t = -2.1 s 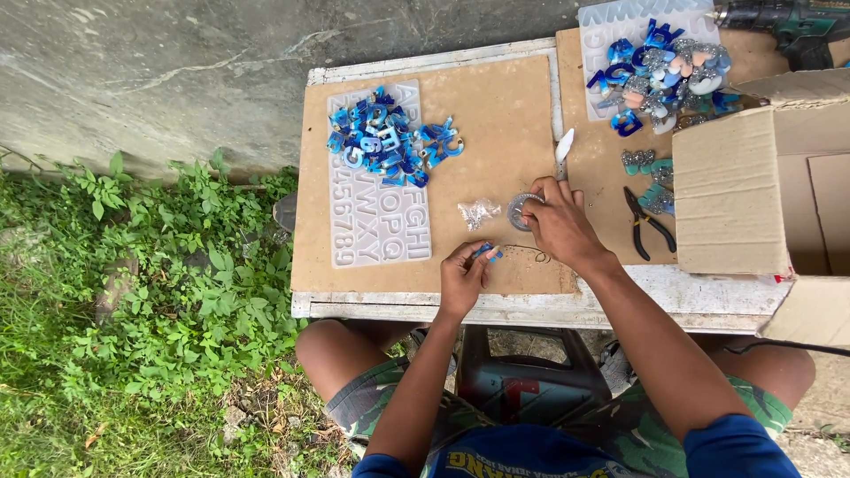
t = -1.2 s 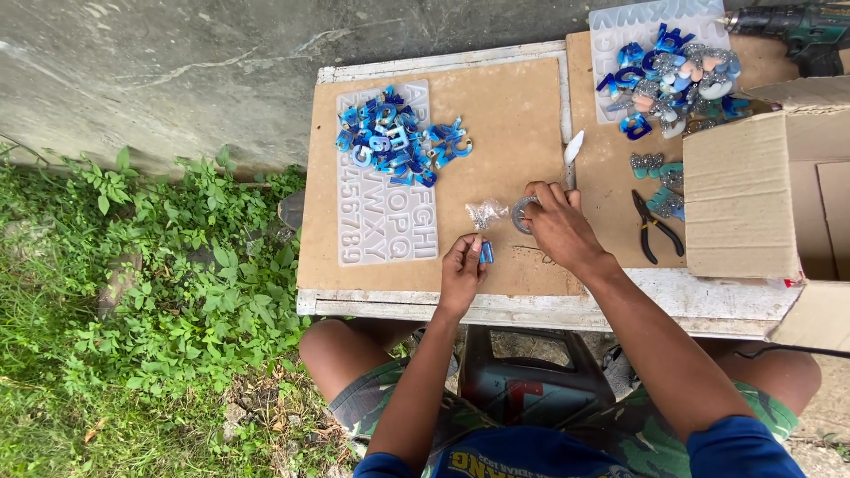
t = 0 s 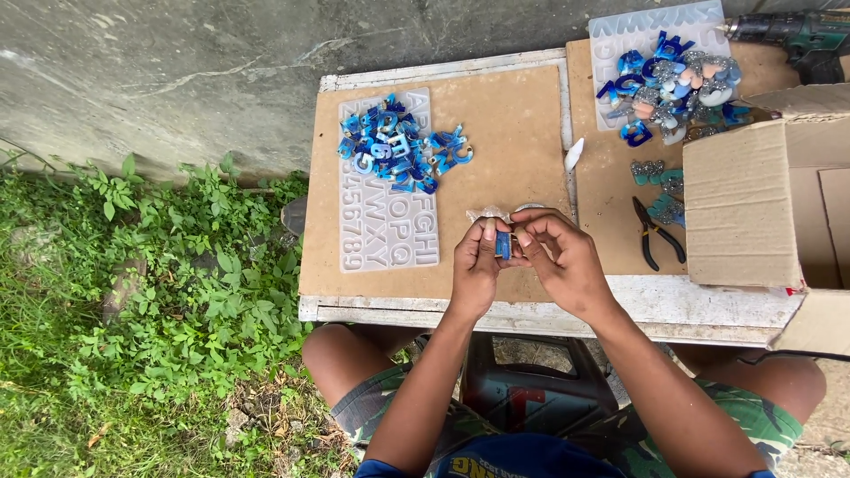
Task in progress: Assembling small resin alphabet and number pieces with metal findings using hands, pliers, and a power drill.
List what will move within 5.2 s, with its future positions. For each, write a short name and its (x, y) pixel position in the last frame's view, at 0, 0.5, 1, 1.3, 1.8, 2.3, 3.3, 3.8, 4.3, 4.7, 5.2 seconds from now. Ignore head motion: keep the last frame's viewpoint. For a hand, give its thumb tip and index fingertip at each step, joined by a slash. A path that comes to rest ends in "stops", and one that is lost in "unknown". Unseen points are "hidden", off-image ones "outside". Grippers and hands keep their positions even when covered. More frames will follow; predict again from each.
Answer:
left hand: (487, 227)/(508, 230) (488, 229)/(509, 232) (494, 229)/(511, 229) (492, 235)/(504, 230) (512, 247)/(524, 242) (513, 253)/(534, 249) (510, 256)/(515, 254) (511, 255)/(518, 253) (506, 252)/(507, 249) (513, 253)/(517, 243) (519, 257)/(519, 242)

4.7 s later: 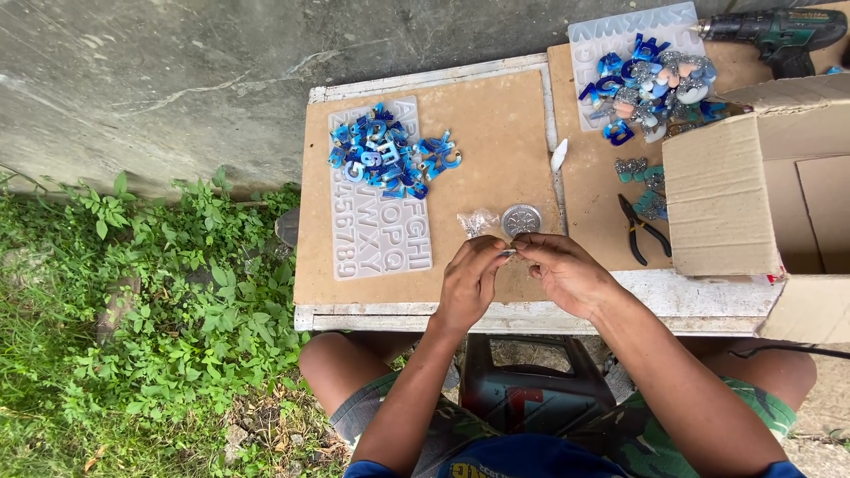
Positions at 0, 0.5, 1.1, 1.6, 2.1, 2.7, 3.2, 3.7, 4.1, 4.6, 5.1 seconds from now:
blue resin letter: (506, 252) (501, 251) (509, 252) (507, 254) (506, 260) (502, 261) (510, 262) (503, 259) (487, 249) (493, 261) (502, 269)
tiny metal screw eye pin: hidden hidden hidden hidden hidden hidden hidden (510, 247) (511, 253) (519, 254) (526, 255)
left hand: (503, 254)/(505, 244) (508, 258)/(507, 243) (512, 258)/(512, 249) (512, 258)/(506, 249) (490, 244)/(487, 240) (488, 241)/(484, 238) (499, 251)/(491, 250) (488, 252)/(478, 251) (466, 233)/(466, 232) (479, 232)/(495, 236) (492, 238)/(508, 243)
right hand: (518, 247)/(511, 245) (514, 245)/(511, 251) (518, 249)/(511, 248) (519, 245)/(513, 253) (523, 244)/(523, 255) (522, 254)/(522, 260) (522, 252)/(522, 263) (517, 249)/(513, 257) (517, 250)/(513, 262) (530, 256)/(530, 258) (529, 262)/(531, 266)

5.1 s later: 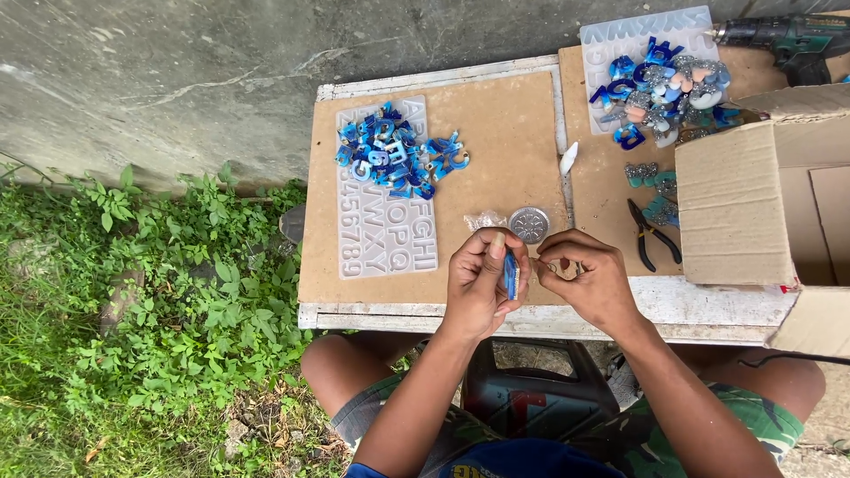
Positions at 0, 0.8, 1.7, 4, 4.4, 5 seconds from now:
blue resin letter: (510, 272) (471, 259) (462, 258) (463, 261) (454, 245) (471, 217)
green and black cordless drill: (792, 40) (792, 40) (792, 40) outside outside (606, 284)
left hand: (501, 240)/(517, 245) (453, 245)/(455, 234) (440, 248)/(443, 240) (448, 251)/(442, 243) (439, 233)/(444, 238) (454, 197)/(471, 194)
right hand: (537, 265)/(539, 269) (512, 211)/(516, 218) (500, 255)/(500, 254) outside outside (583, 302)/(553, 276)

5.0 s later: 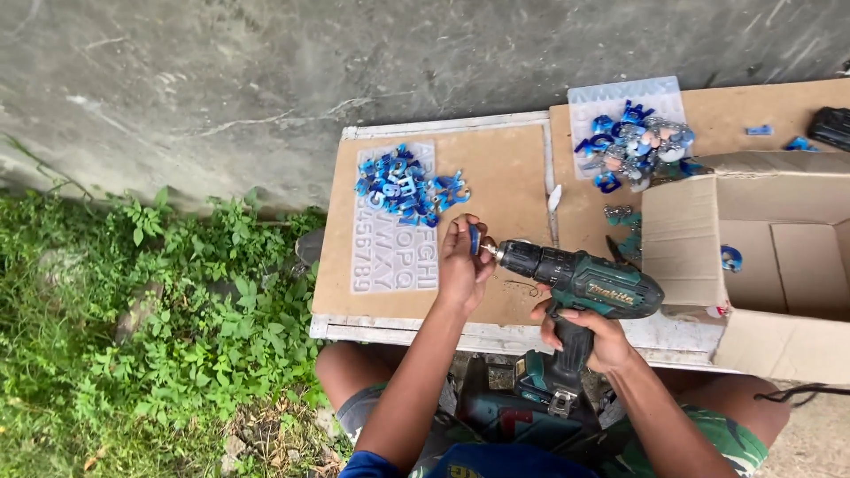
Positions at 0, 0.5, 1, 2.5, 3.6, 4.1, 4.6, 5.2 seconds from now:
blue resin letter: (474, 239) (472, 243) (478, 238) (478, 226) (473, 222) (479, 223) stops
green and black cordless drill: (584, 299) (582, 287) (584, 286) (588, 267) (587, 267) (593, 272) stops
left hand: (460, 222)/(475, 220) (456, 227)/(469, 226) (463, 222)/(475, 222) (463, 212)/(469, 213) (456, 205)/(464, 208) (467, 207)/(479, 208) stops
right hand: (567, 315)/(542, 292) (561, 305)/(537, 289) (564, 299)/(542, 284) (567, 282)/(547, 270) (558, 281)/(539, 271) (565, 287)/(545, 269) stops

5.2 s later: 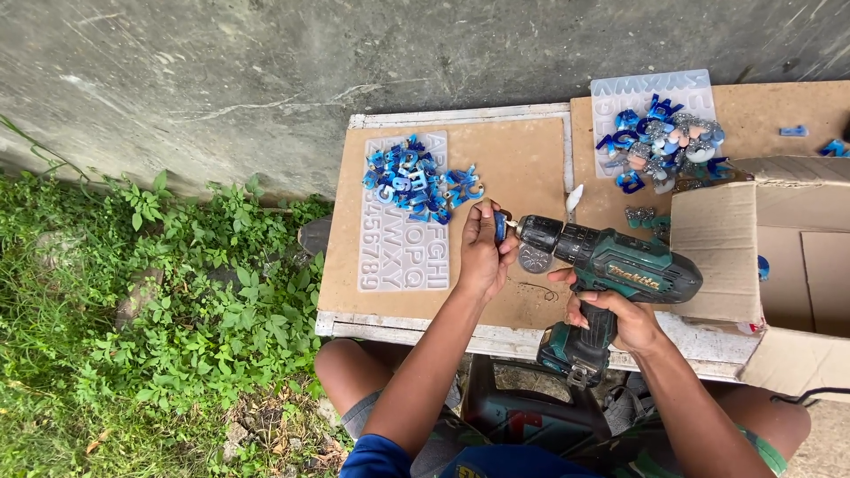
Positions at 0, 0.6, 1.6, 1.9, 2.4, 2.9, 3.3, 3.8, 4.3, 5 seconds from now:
blue resin letter: (499, 227) (500, 226) (500, 226) (500, 225) (502, 226) (494, 228) (489, 230) (497, 230) (492, 232) (472, 229)
green and black cordless drill: (611, 278) (613, 278) (614, 279) (615, 274) (617, 277) (606, 277) (596, 281) (605, 283) (601, 284) (630, 280)
left hand: (485, 207)/(495, 210) (484, 206)/(495, 209) (485, 206)/(495, 209) (480, 207)/(489, 208) (483, 208)/(491, 210) (478, 210)/(483, 213) (476, 214)/(478, 215) (483, 214)/(486, 216) (477, 214)/(482, 217) (456, 210)/(472, 212)
right hand: (586, 297)/(565, 279) (587, 297)/(565, 278) (589, 299)/(566, 281) (591, 294)/(567, 278) (588, 296)/(579, 288) (581, 297)/(571, 291) (570, 298)/(561, 291) (577, 300)/(568, 292) (573, 303)/(564, 296) (617, 303)/(589, 289)

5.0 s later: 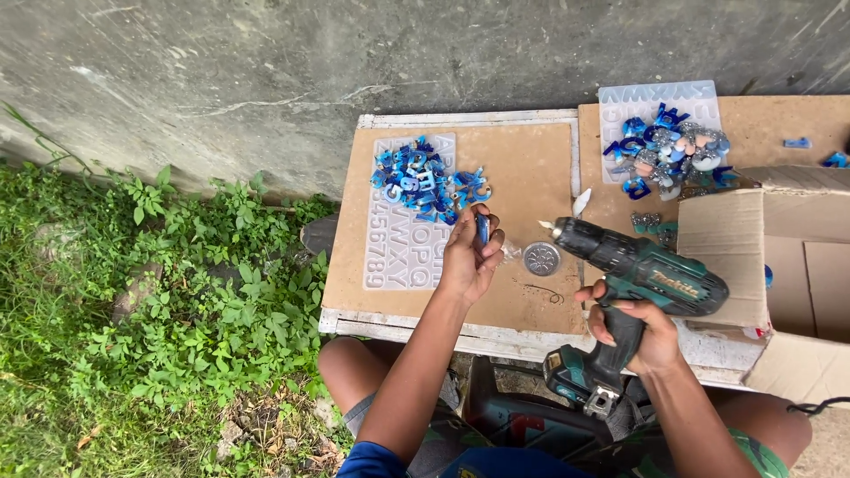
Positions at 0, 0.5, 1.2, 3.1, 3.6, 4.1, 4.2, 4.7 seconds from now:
blue resin letter: (482, 230) (467, 230) (475, 244) hidden hidden (479, 315) (481, 310) (462, 273)
green and black cordless drill: (637, 284) (648, 284) (652, 250) outside (834, 126) (830, 110) stops
left hand: (466, 210)/(482, 212) (491, 234)/(472, 219) (510, 253)/(481, 233) unknown
right hand: (624, 307)/(596, 292) (638, 305)/(613, 295) (619, 257)/(629, 235) (801, 119)/outside (791, 141)/outside (734, 71)/(766, 35) (676, 82)/(686, 55) (535, 262)/(531, 255)

